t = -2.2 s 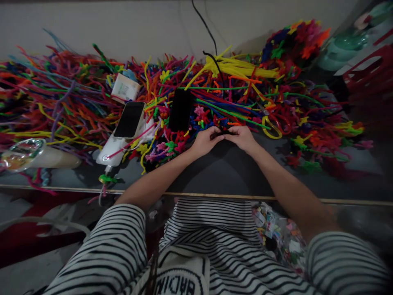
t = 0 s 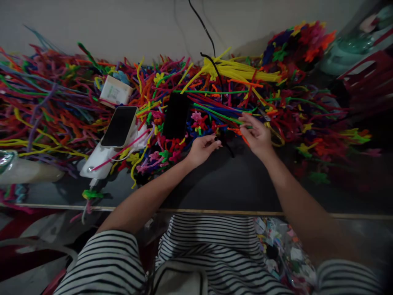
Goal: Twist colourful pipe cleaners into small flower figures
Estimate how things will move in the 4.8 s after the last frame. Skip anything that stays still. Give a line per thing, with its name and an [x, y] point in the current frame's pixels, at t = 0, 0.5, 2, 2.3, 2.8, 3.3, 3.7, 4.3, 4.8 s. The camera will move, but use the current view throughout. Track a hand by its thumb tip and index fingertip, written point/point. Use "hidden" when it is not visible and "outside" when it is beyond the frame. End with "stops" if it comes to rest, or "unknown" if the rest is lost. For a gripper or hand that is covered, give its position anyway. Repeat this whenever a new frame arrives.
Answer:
black pipe cleaner flower: [222, 142] [225, 143] [228, 143] [226, 148] [222, 138] [224, 141] [228, 135] [223, 143] [221, 142]
left hand: [222, 140]/[220, 145] [226, 145]/[224, 144] [228, 148]/[227, 145] [230, 153]/[229, 153] [224, 142]/[225, 134] [225, 146]/[227, 133] [223, 144]/[225, 135] [222, 143]/[220, 145] [226, 138]/[221, 146]
right hand: [239, 128]/[238, 115] [225, 141]/[223, 141] [235, 136]/[230, 135] [224, 145]/[221, 148] [220, 145]/[218, 145] [222, 140]/[222, 142] [230, 132]/[231, 134] [223, 142]/[223, 143] [221, 140]/[222, 140]

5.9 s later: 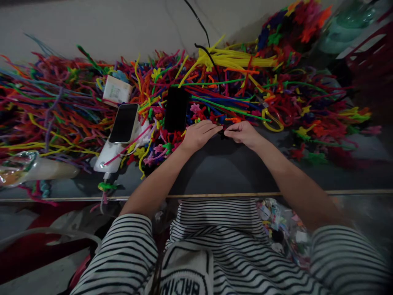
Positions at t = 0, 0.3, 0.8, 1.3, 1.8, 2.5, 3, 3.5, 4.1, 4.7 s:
black pipe cleaner flower: [223, 134] [222, 135] [223, 138] [223, 132] [225, 142] [221, 133] [221, 133] [220, 131] [219, 132] [223, 133]
left hand: [215, 132]/[221, 127] [211, 136]/[221, 132] [215, 138]/[220, 137] [218, 130]/[221, 130] [220, 140]/[223, 138] [218, 131]/[216, 137] [222, 128]/[218, 132] [220, 126]/[219, 131] [221, 125]/[218, 133] [220, 131]/[217, 131]
right hand: [221, 134]/[224, 134] [220, 136]/[222, 137] [220, 139]/[221, 141] [224, 134]/[224, 135] [224, 143]/[224, 144] [221, 133]/[221, 134] [222, 131]/[222, 134] [222, 130]/[222, 131] [221, 131]/[221, 133] [222, 130]/[219, 133]

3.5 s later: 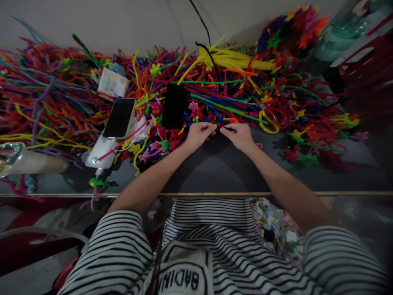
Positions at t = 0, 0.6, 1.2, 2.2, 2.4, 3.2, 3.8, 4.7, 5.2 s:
black pipe cleaner flower: [218, 130] [217, 132] [221, 132] [225, 138] [223, 133] [220, 130] [221, 141] [221, 138] [222, 136]
left hand: [219, 126]/[217, 130] [219, 125]/[216, 132] [217, 130]/[215, 130] [222, 139]/[224, 137] [221, 134]/[222, 131] [219, 130]/[220, 128] [218, 140]/[223, 137] [218, 138]/[217, 137] [217, 136]/[216, 140]
right hand: [220, 130]/[220, 131] [219, 131]/[219, 132] [220, 130]/[216, 132] [220, 130]/[221, 133] [220, 131]/[219, 133] [218, 133]/[217, 133] [220, 145]/[218, 143] [220, 142]/[221, 142] [223, 140]/[221, 138]

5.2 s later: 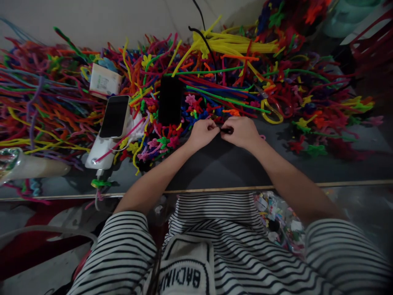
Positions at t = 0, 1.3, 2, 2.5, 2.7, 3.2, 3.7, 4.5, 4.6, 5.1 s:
black pipe cleaner flower: [222, 129] [221, 126] [222, 121] [220, 121] [219, 120] [217, 119] [219, 122] [220, 127] [221, 130] [220, 125]
left hand: [216, 130]/[215, 133] [219, 124]/[217, 127] [217, 120]/[218, 120] [217, 121]/[217, 120] [215, 120]/[216, 121] [212, 117]/[213, 120] [219, 123]/[216, 123] [219, 127]/[217, 133] [220, 129]/[219, 135] [221, 125]/[218, 130]
right hand: [223, 133]/[221, 131] [216, 129]/[228, 133] [221, 125]/[226, 130] [219, 119]/[224, 127] [218, 121]/[221, 125] [219, 122]/[221, 124] [221, 126]/[222, 127] [220, 122]/[220, 125] [219, 123]/[219, 126] [220, 121]/[219, 123]

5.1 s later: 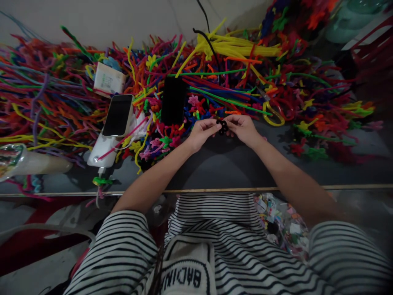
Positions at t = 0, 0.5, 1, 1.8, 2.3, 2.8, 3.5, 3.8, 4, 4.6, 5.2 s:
left hand: [223, 126]/[220, 130] [224, 124]/[222, 130] [224, 126]/[223, 133] [226, 128]/[222, 129] [224, 126]/[218, 133] [225, 127]/[218, 135] [222, 123]/[218, 122] [224, 125]/[223, 126] stops

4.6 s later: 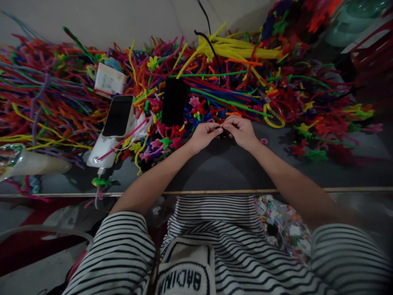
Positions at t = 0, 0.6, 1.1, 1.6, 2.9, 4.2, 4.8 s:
left hand: [226, 129]/[226, 130] [228, 128]/[226, 130] [225, 127]/[221, 124] [225, 127]/[223, 129] [222, 119]/[214, 123] [226, 128]/[222, 124] [226, 129]/[224, 132]
right hand: [223, 123]/[222, 128] [227, 120]/[224, 126] [222, 123]/[224, 125] [224, 126]/[221, 124] [221, 129]/[223, 129] [231, 127]/[236, 116] [223, 128]/[225, 127]

